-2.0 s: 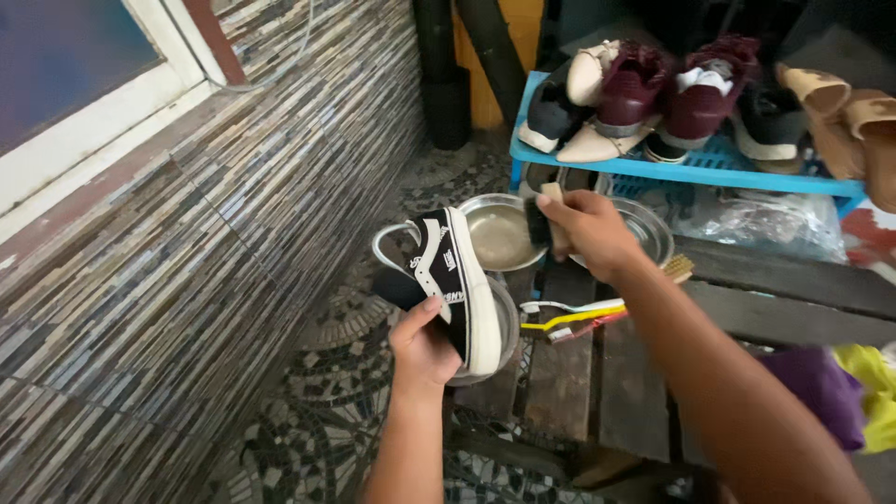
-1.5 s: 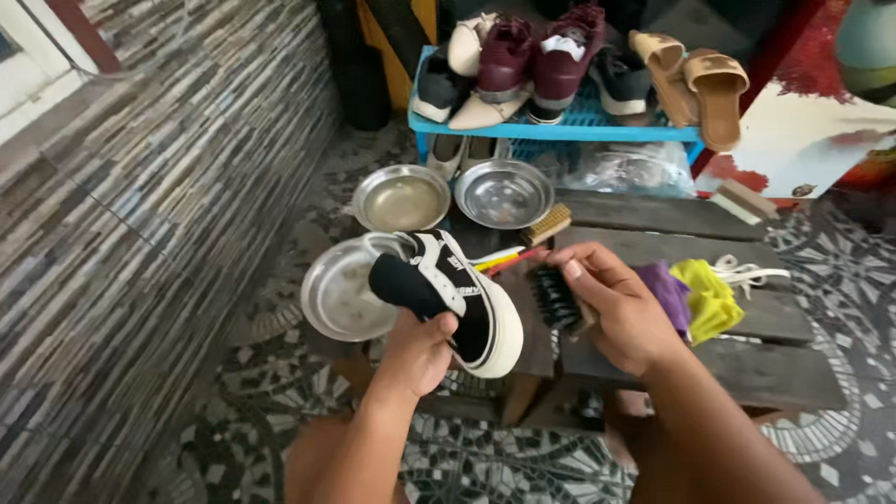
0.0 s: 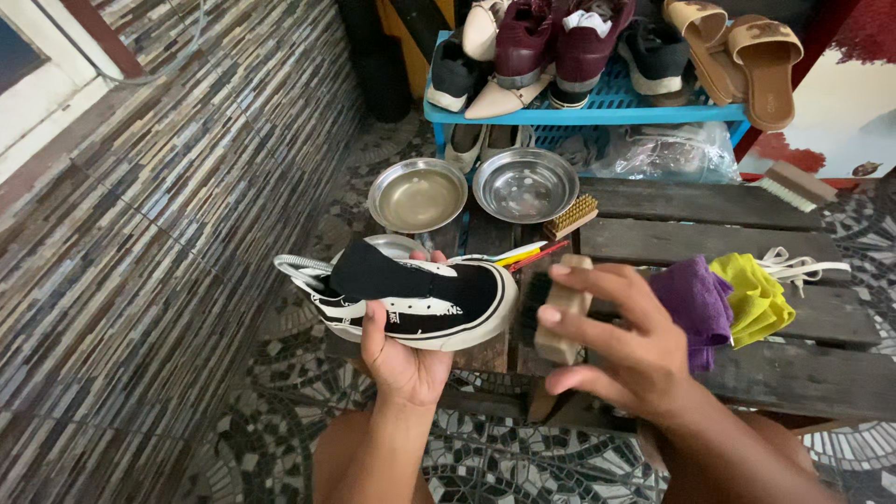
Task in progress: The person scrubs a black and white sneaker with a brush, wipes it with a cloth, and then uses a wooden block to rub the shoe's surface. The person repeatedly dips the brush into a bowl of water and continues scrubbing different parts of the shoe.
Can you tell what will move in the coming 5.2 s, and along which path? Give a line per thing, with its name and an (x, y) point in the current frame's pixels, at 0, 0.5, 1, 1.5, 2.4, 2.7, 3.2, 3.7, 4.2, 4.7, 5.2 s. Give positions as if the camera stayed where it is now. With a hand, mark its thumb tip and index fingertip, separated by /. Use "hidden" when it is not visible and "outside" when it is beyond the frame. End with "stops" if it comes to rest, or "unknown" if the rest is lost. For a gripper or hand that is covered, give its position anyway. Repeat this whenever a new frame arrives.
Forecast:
wooden brush with black bristles: (557, 308) (550, 308) (524, 322) (554, 297) (556, 292) (551, 286) (542, 285) (522, 315) (548, 272) (496, 335) (547, 271)
left hand: (373, 303)/(410, 257) (377, 301)/(415, 262) (389, 303)/(419, 263) (383, 303)/(418, 263) (386, 302)/(413, 260) (380, 300)/(398, 256) (372, 299)/(394, 258) (384, 293)/(394, 258) (385, 293)/(399, 256) (385, 292)/(405, 262) (371, 294)/(388, 256)
right hand: (550, 388)/(548, 317) (526, 339)/(525, 299) (511, 377)/(499, 348) (556, 322)/(536, 323) (552, 305)/(537, 275) (532, 297)/(541, 296) (519, 321)/(528, 285) (512, 341)/(500, 348) (522, 316)/(528, 277) (467, 377)/(475, 362) (522, 311)/(523, 276)

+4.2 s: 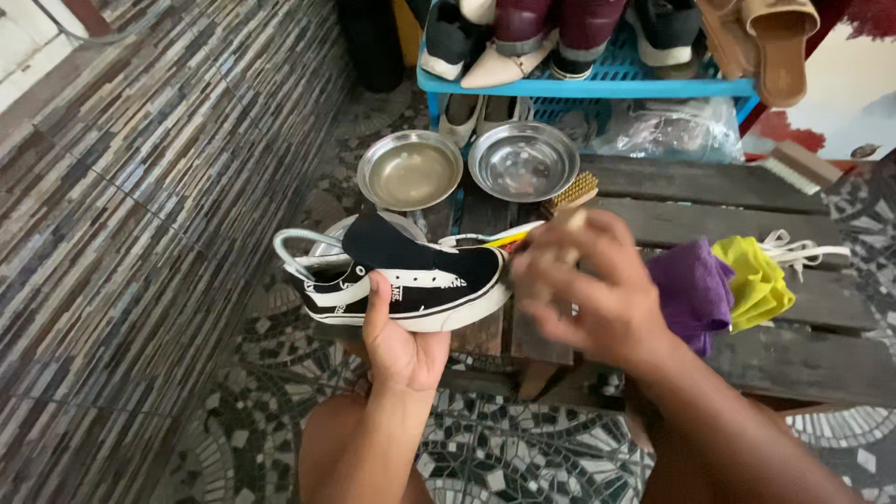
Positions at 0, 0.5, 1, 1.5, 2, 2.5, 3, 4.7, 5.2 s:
wooden brush with black bristles: (550, 258) (494, 324) (550, 257) (497, 326) (559, 264) (527, 295) (535, 295) (535, 289) (513, 309)
left hand: (374, 277)/(390, 236) (374, 275)/(396, 243) (360, 278)/(378, 237) (362, 277)/(395, 243) (357, 279)/(384, 239) (351, 277)/(392, 236) (371, 300)/(386, 228) (386, 294)/(413, 251) (386, 287)/(421, 253)
right hand: (522, 303)/(529, 263) (463, 368)/(471, 353) (522, 298)/(524, 261) (459, 378)/(468, 362) (525, 311)/(529, 272) (505, 351)/(525, 272) (519, 360)/(518, 314) (503, 354)/(509, 306) (483, 373)/(485, 320)

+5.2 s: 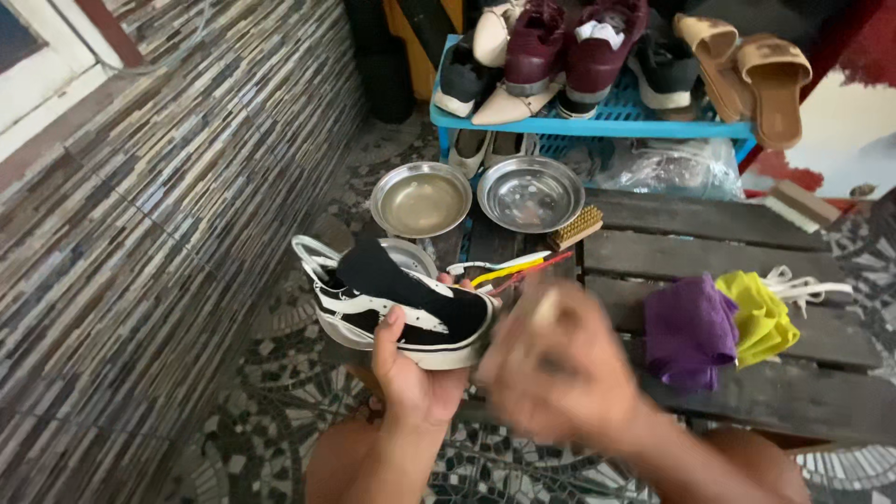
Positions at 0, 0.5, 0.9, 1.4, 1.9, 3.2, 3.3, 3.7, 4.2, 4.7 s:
wooden brush with black bristles: (526, 336) (522, 344) (494, 370) (566, 289) (515, 335) (535, 308) (538, 304) (507, 349) (541, 304) (554, 308)
left hand: (402, 310)/(436, 278) (404, 305)/(427, 271) (398, 301)/(436, 275) (389, 301)/(419, 271) (385, 301)/(433, 278) (400, 311)/(422, 275) (398, 311)/(417, 273) (404, 312)/(424, 275) (400, 310)/(436, 277) (397, 312)/(422, 274)
right hand: (495, 398)/(499, 346) (498, 383)/(501, 365) (490, 411)/(490, 375) (534, 323)/(539, 293) (500, 371)/(508, 329) (534, 322)/(538, 321) (510, 363)/(519, 310) (503, 369)/(496, 368) (522, 341)/(519, 324) (535, 361)/(536, 321)

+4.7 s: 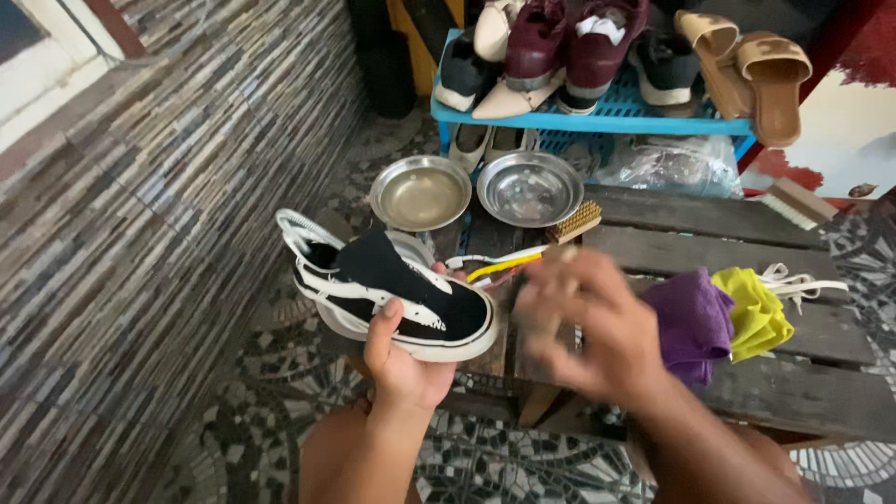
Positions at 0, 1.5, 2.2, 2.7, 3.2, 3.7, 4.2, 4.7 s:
wooden brush with black bristles: (549, 297) (524, 325) (487, 360) (534, 295) (490, 358) (535, 295) (500, 358) (569, 270)
left hand: (394, 303)/(419, 265) (399, 307)/(436, 271) (397, 302)/(435, 274) (393, 299)/(418, 269) (396, 298)/(437, 275) (387, 299)/(415, 269) (390, 306)/(445, 278) (390, 298)/(412, 266)
right hand: (530, 350)/(531, 310) (509, 371)/(499, 345) (477, 413)/(478, 397) (505, 342)/(510, 319) (492, 391)/(495, 347) (504, 341)/(510, 320) (491, 415)/(490, 370) (530, 317)/(548, 283)

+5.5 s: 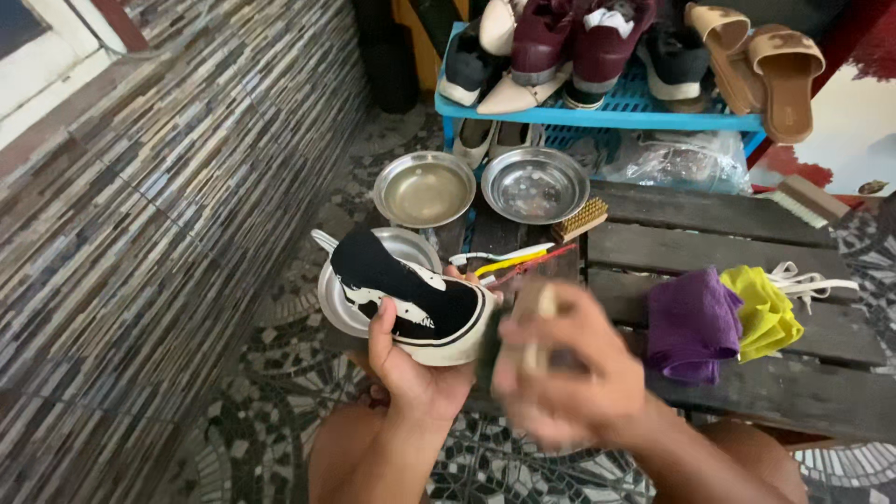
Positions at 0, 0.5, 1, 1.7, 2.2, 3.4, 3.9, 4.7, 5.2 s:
black and white sneaker: (409, 298) (414, 303) (412, 301) (401, 299) (400, 302) (388, 295) (394, 296) (403, 298) (409, 300)
wooden brush with black bristles: (526, 340) (554, 317) (549, 314) (501, 369) (554, 299) (496, 351) (541, 305) (493, 371) (574, 268)
left hand: (388, 303)/(437, 267) (401, 310)/(426, 267) (409, 312)/(433, 268) (408, 313)/(447, 275) (408, 306)/(431, 271) (402, 300)/(438, 272) (401, 294)/(419, 266) (392, 296)/(428, 270) (385, 298)/(414, 270)
right hand: (525, 390)/(533, 366) (556, 354)/(541, 320) (524, 363)/(522, 337) (498, 399)/(488, 374) (519, 350)/(521, 319) (468, 398)/(467, 367) (498, 352)/(502, 317) (473, 398)/(469, 383) (554, 292)/(571, 259)

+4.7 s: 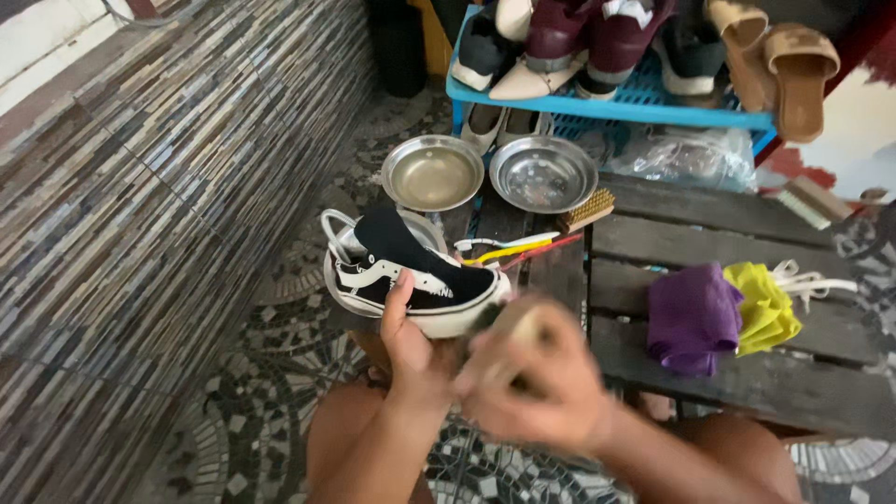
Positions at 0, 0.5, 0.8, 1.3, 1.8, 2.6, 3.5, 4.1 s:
black and white sneaker: (413, 277) (419, 279) (426, 279) (432, 277) (426, 278) (439, 280) (447, 261) (453, 210)
wooden brush with black bristles: (504, 350) (588, 255) (564, 288) (559, 329) (558, 321) (579, 300) (605, 239) (601, 248)
left hand: (403, 274)/(439, 251) (396, 276)/(425, 250) (401, 279)/(438, 248) (418, 283)/(448, 248) (423, 287)/(449, 247) (432, 293)/(460, 253) (429, 261)/(464, 223) (452, 226)/(465, 194)
right hand: (483, 375)/(480, 360) (565, 277)/(585, 246) (548, 326)/(553, 289) (569, 356)/(558, 342) (547, 360)/(531, 343) (565, 355)/(553, 336) (609, 247)/(611, 211) (652, 231)/(607, 210)

